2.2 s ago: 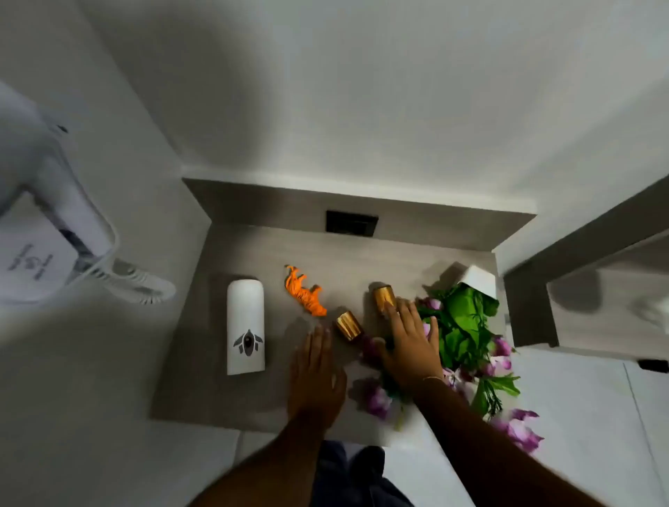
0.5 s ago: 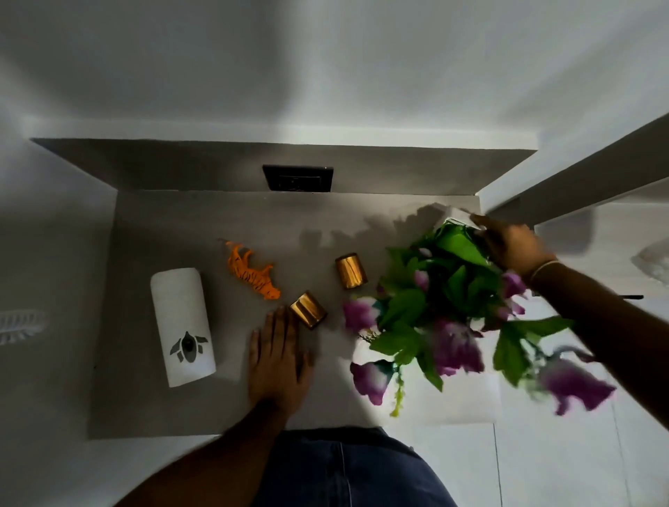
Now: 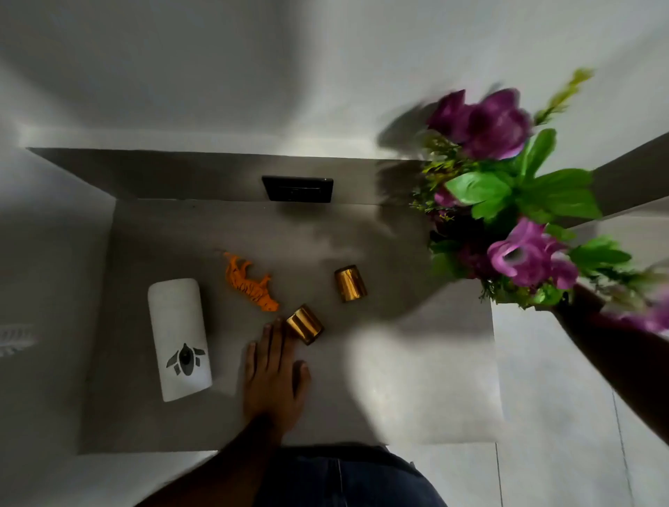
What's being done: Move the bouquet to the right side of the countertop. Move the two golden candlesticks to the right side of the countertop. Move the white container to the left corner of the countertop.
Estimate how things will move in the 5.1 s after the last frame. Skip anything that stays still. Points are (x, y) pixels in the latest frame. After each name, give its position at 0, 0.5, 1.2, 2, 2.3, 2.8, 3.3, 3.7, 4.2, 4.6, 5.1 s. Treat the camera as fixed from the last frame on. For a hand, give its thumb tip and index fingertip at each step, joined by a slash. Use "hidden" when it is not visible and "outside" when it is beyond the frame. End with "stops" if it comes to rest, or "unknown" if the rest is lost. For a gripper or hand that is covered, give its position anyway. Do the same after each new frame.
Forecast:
purple flower bouquet in white pot: (476, 264) (497, 203) stops
golden candle holder: (350, 283) (350, 283) (369, 260) (371, 254) stops
golden candle holder: (304, 324) (304, 324) (304, 324) (317, 267) (328, 264) stops
white container with black emblem: (180, 339) (180, 339) (180, 339) (180, 339) (180, 339) (180, 339) (180, 339) (180, 339) (131, 251) (175, 270) (143, 241)
orange toy tiger: (250, 284) (250, 284) (250, 284) (250, 284) (250, 284) (233, 280) (253, 263) (251, 257) stops

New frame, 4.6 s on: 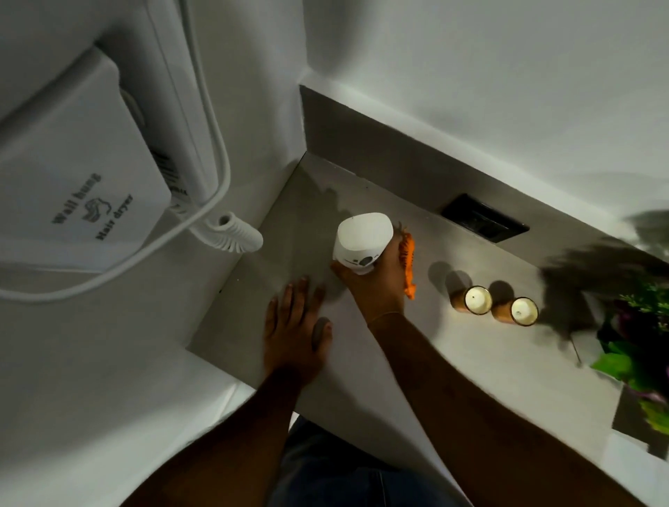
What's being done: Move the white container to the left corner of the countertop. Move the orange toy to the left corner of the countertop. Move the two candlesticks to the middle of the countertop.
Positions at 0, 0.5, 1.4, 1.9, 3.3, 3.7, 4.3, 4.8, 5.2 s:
golden candle holder: (473, 300) (473, 300) (473, 300) (473, 300) (473, 300) (459, 288) (428, 216) stops
white container with black emblem: (362, 243) (338, 204) (314, 143) (300, 145) stops
orange toy tiger: (408, 263) (408, 263) (408, 263) (406, 246) (348, 202) stops
left hand: (323, 324)/(315, 285) (324, 323)/(313, 283) (326, 324)/(312, 283) (328, 323)/(319, 284) (341, 308)/(339, 267) (374, 324)/(378, 275) (380, 314)/(381, 272) stops
right hand: (331, 264)/(369, 225) (316, 231)/(348, 208) (298, 176)/(336, 161) (409, 238)/(416, 236) (416, 312)/(422, 322) (442, 303)/(456, 299) (417, 234)/(428, 233) (416, 221)/(437, 226) (448, 316)/(452, 318)

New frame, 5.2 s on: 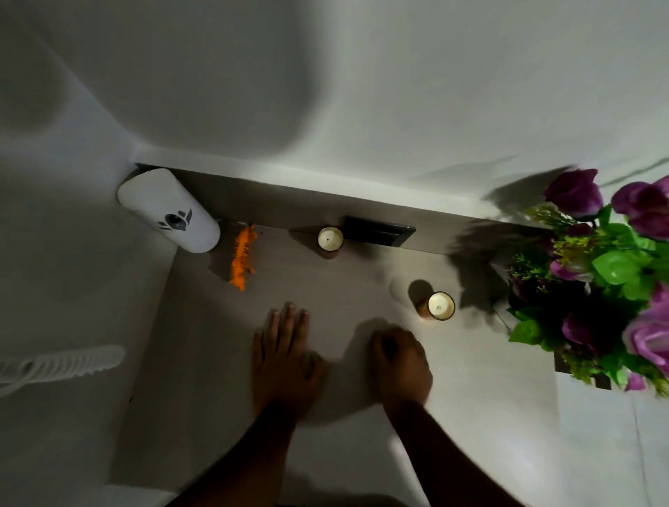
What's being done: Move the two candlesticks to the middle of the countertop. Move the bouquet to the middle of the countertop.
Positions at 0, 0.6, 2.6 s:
purple flower bouquet in white pot: (591, 280) (591, 280) (601, 269)
golden candle holder: (438, 306) (407, 264) (405, 252)
left hand: (315, 359)/(301, 312) (356, 349)/(341, 300) (444, 355)/(436, 307)
right hand: (377, 335)/(383, 333) (393, 272)/(414, 262) (517, 303)/(524, 301)

